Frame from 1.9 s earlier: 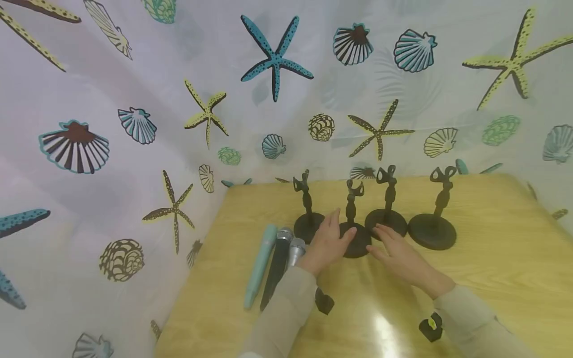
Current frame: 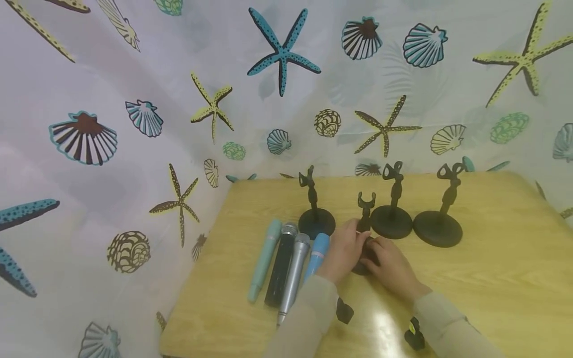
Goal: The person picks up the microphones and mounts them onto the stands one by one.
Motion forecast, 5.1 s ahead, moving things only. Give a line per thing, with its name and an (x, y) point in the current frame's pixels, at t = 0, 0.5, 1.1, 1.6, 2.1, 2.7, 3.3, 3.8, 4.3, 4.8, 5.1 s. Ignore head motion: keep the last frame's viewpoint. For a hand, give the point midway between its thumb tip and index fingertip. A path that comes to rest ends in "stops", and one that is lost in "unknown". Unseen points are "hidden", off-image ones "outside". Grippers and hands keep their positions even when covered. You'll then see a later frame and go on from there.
black microphone stand: (364, 230) (369, 238) stops
blue microphone: (315, 261) (315, 261) (328, 256) (334, 253) (331, 265) (340, 227) (349, 201) (359, 186) (374, 186) stops
left hand: (364, 225) (368, 234) (332, 240) (324, 250) (326, 242) (335, 207) (345, 195) (356, 185) (371, 188) (369, 190) (360, 200)

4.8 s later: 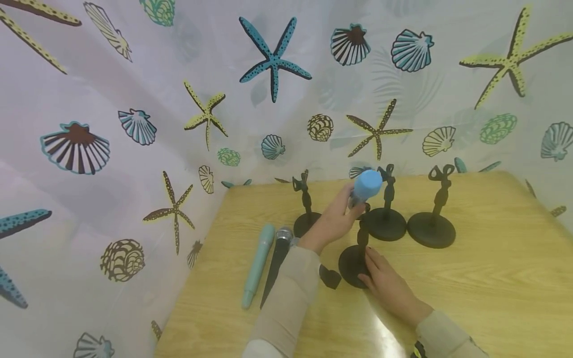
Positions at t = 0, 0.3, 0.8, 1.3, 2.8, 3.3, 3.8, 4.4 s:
left hand: (361, 192) (353, 203) (360, 206) (359, 208) (359, 230) (369, 231) stops

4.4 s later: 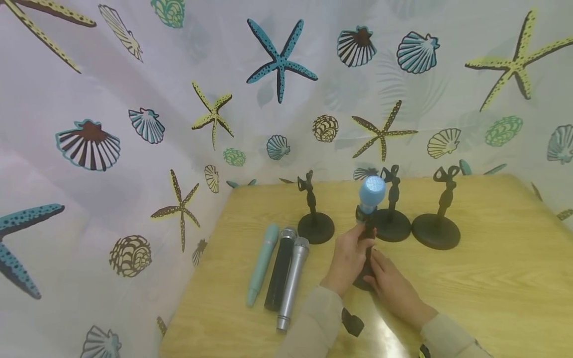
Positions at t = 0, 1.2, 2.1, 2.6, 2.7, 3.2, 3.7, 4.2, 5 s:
blue microphone: (370, 198) (369, 198) (368, 197) (369, 189) (369, 187) (369, 176) (369, 166) stops
left hand: (373, 231) (370, 230) (372, 226) (373, 220) (374, 219) (374, 210) (375, 202) stops
right hand: (364, 261) (364, 260) (365, 260) (365, 261) (364, 261) (365, 261) (365, 261) (366, 254) (365, 233)

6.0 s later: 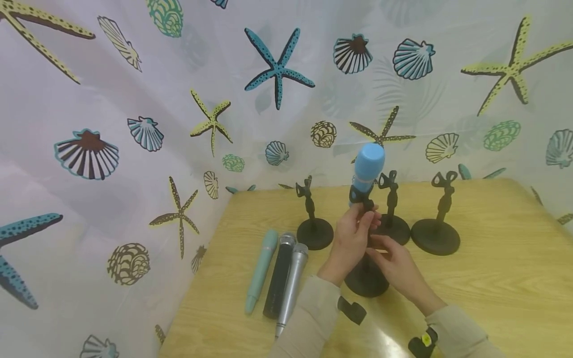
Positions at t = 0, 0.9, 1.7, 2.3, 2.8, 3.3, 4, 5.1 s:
black microphone stand: (368, 245) (368, 243) (366, 242) (366, 244) (365, 240) (365, 239) (360, 230) (352, 212)
blue microphone: (366, 173) (365, 174) (366, 173) (365, 174) (365, 173) (365, 170) (359, 162) (350, 149)
left hand: (373, 208) (372, 234) (371, 237) (373, 237) (372, 237) (360, 268) (355, 261) (348, 244)
right hand: (364, 240) (366, 249) (366, 275) (365, 274) (366, 272) (366, 271) (362, 261) (358, 243)

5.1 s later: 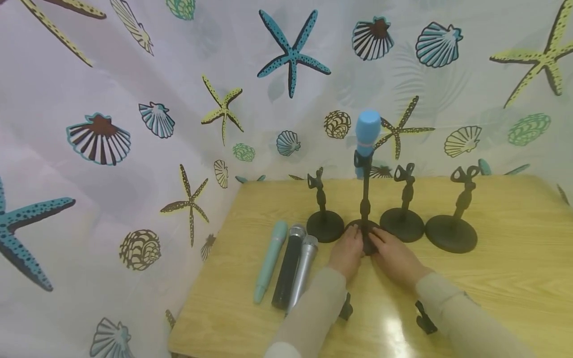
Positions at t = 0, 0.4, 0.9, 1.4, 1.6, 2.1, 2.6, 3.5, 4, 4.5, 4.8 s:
black microphone stand: (406, 201) (407, 198) (410, 202) (415, 213) (415, 216) (411, 231) (405, 241) (397, 248) stops
silver microphone: (301, 275) (301, 275) (301, 275) (301, 275) (301, 275) (301, 275) (301, 275) (301, 275) (301, 275) (310, 246) (311, 246)
left hand: (359, 239) (359, 235) (359, 234) (363, 238) (370, 242) (390, 250) (387, 254) (380, 260) (354, 246) (317, 249) (314, 251)
right hand: (370, 239) (394, 232) (402, 237) (405, 247) (405, 251) (401, 264) (395, 275) (394, 265) stops

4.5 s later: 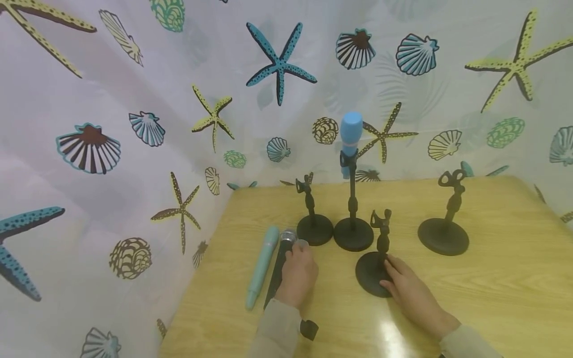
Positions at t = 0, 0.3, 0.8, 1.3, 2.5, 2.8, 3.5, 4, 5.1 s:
silver microphone: (300, 249) (300, 248) (305, 254) (311, 282) (351, 236) (356, 213) (370, 200) (383, 194) (380, 201)
left hand: (307, 252) (304, 254) (303, 258) (310, 261) (352, 221) (357, 212) (370, 195) (381, 197) (379, 213)

